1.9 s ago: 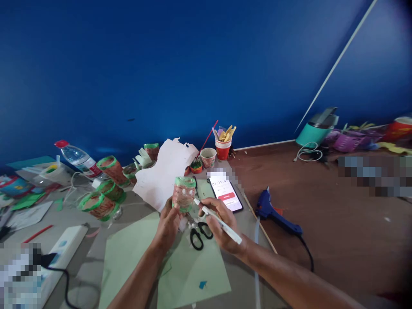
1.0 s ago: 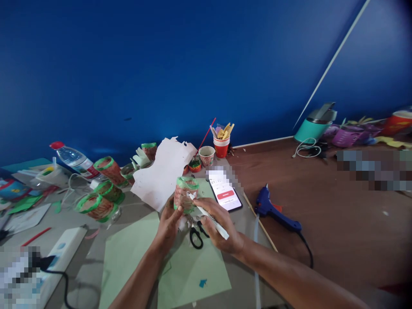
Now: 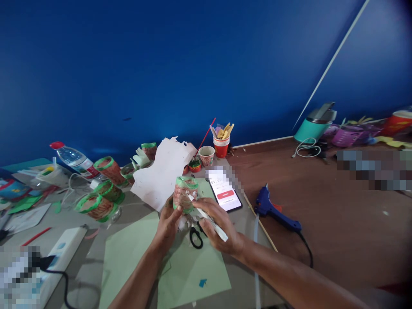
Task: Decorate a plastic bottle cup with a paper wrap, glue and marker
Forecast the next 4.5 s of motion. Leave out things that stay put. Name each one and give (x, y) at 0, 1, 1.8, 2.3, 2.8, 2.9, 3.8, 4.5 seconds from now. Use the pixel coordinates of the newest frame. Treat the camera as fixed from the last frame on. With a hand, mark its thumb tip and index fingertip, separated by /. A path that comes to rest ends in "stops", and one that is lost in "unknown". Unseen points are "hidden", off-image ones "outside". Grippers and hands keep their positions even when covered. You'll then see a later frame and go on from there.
brown paper-wrapped cup with green trim: (185, 194) (185, 194) (186, 194) (184, 194) (175, 191) (174, 191) (169, 190) (163, 188)
white marker pen: (209, 219) (209, 218) (208, 218) (210, 220) (204, 210) (202, 207) (191, 215) (191, 215)
left hand: (181, 205)/(183, 190) (180, 205)/(183, 190) (180, 205)/(183, 192) (179, 205)/(180, 193) (170, 202)/(173, 192) (169, 201)/(172, 192) (165, 199)/(170, 193) (160, 197)/(165, 190)
right hand: (204, 221)/(195, 206) (203, 221)/(194, 205) (202, 222)/(192, 206) (203, 223)/(194, 206) (201, 212)/(194, 200) (197, 219)/(194, 198) (198, 215)/(195, 205) (199, 207)/(194, 202)

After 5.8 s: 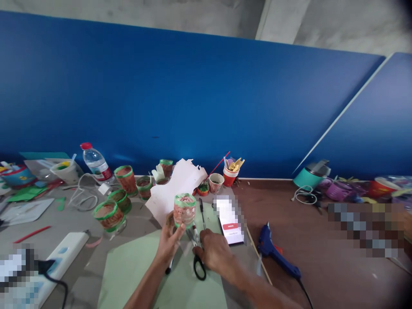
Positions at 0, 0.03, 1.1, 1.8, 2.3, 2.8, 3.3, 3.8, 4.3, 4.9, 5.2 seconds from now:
brown paper-wrapped cup with green trim: (185, 210) (185, 211) (197, 219) stops
white marker pen: (196, 237) (196, 237) (213, 228) (216, 234) (220, 236) (220, 234) stops
left hand: (183, 223)/(180, 211) (184, 223)/(180, 211) (189, 232)/(187, 215) (205, 258)/(206, 239) (210, 252)/(210, 246) (210, 251)/(210, 245) (209, 249)/(209, 244) (208, 250)/(208, 244) (208, 250)/(208, 244) (207, 246)/(207, 242) (206, 246)/(207, 241)
right hand: (198, 247)/(201, 242) (199, 246)/(201, 242) (211, 234)/(211, 235) (213, 242)/(211, 240) (234, 218)/(233, 212) (237, 214)/(235, 207) (237, 218)/(237, 216) (237, 217)/(237, 211) (236, 219)/(235, 211) (230, 220)/(228, 212) (229, 220)/(229, 206)

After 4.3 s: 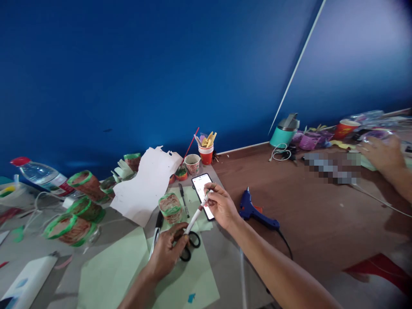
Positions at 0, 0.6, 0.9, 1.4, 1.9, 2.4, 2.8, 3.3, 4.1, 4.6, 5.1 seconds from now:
brown paper-wrapped cup with green trim: (171, 209) (171, 209) (171, 209) (171, 209) (171, 209) (171, 209) (171, 209) (171, 209) (155, 212) (159, 213) (161, 211)
white marker pen: (194, 216) (194, 213) (192, 215) (192, 216) (189, 217) (190, 222) (196, 231) (180, 227) stops
left hand: (187, 234)/(189, 227) (185, 230)/(188, 226) (183, 230)/(187, 224) (183, 230)/(189, 225) (180, 228)/(187, 224) (187, 229)/(191, 236) (158, 224)/(160, 216) (173, 219)/(153, 202) (152, 221)/(158, 207) (153, 220)/(163, 204) (154, 217)/(162, 204)
right hand: (207, 196)/(207, 187) (202, 198)/(200, 190) (201, 198)/(201, 184) (199, 197)/(199, 201) (197, 198)/(194, 205) (195, 199)/(194, 209) (193, 201)/(194, 210) (189, 216)/(186, 201) (189, 207)/(189, 202) (190, 161)/(190, 164) (179, 141)/(182, 141)

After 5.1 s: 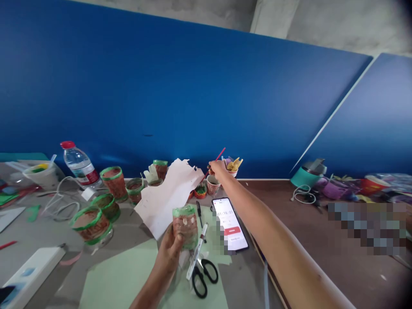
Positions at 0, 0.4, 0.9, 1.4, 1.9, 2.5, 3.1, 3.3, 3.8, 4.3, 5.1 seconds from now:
long red paintbrush: (213, 165) (211, 164) (236, 166) (245, 221) (250, 234) (251, 244) (253, 248) (255, 247) stops
left hand: (180, 232)/(184, 218) (181, 231)/(185, 219) (176, 227)/(182, 218) (178, 228)/(182, 216) (184, 231)/(184, 214) (189, 236)/(189, 219) (189, 236)/(188, 219) (188, 236)/(187, 219) (190, 237)/(188, 219) (193, 237)/(189, 219) (194, 238)/(190, 220)
right hand: (206, 158)/(208, 158) (205, 169)/(205, 174) (229, 164)/(223, 170) (241, 221)/(237, 220) (240, 232)/(235, 231) (231, 237)/(223, 236) (230, 240)/(222, 241) (233, 239)/(224, 241) stops

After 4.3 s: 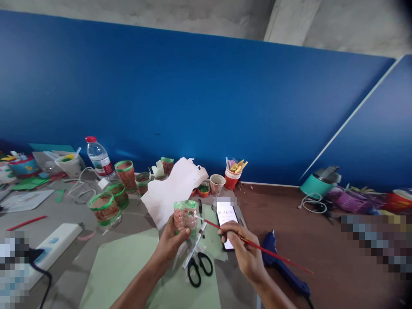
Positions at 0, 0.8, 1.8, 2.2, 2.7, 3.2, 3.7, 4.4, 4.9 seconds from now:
long red paintbrush: (250, 243) (249, 241) (249, 239) (249, 238) (249, 236) (250, 232) (251, 234) stops
right hand: (229, 232)/(220, 233) (228, 230)/(220, 231) (228, 230)/(221, 230) (229, 229)/(221, 230) (228, 228)/(223, 227) (233, 224)/(227, 224) stops

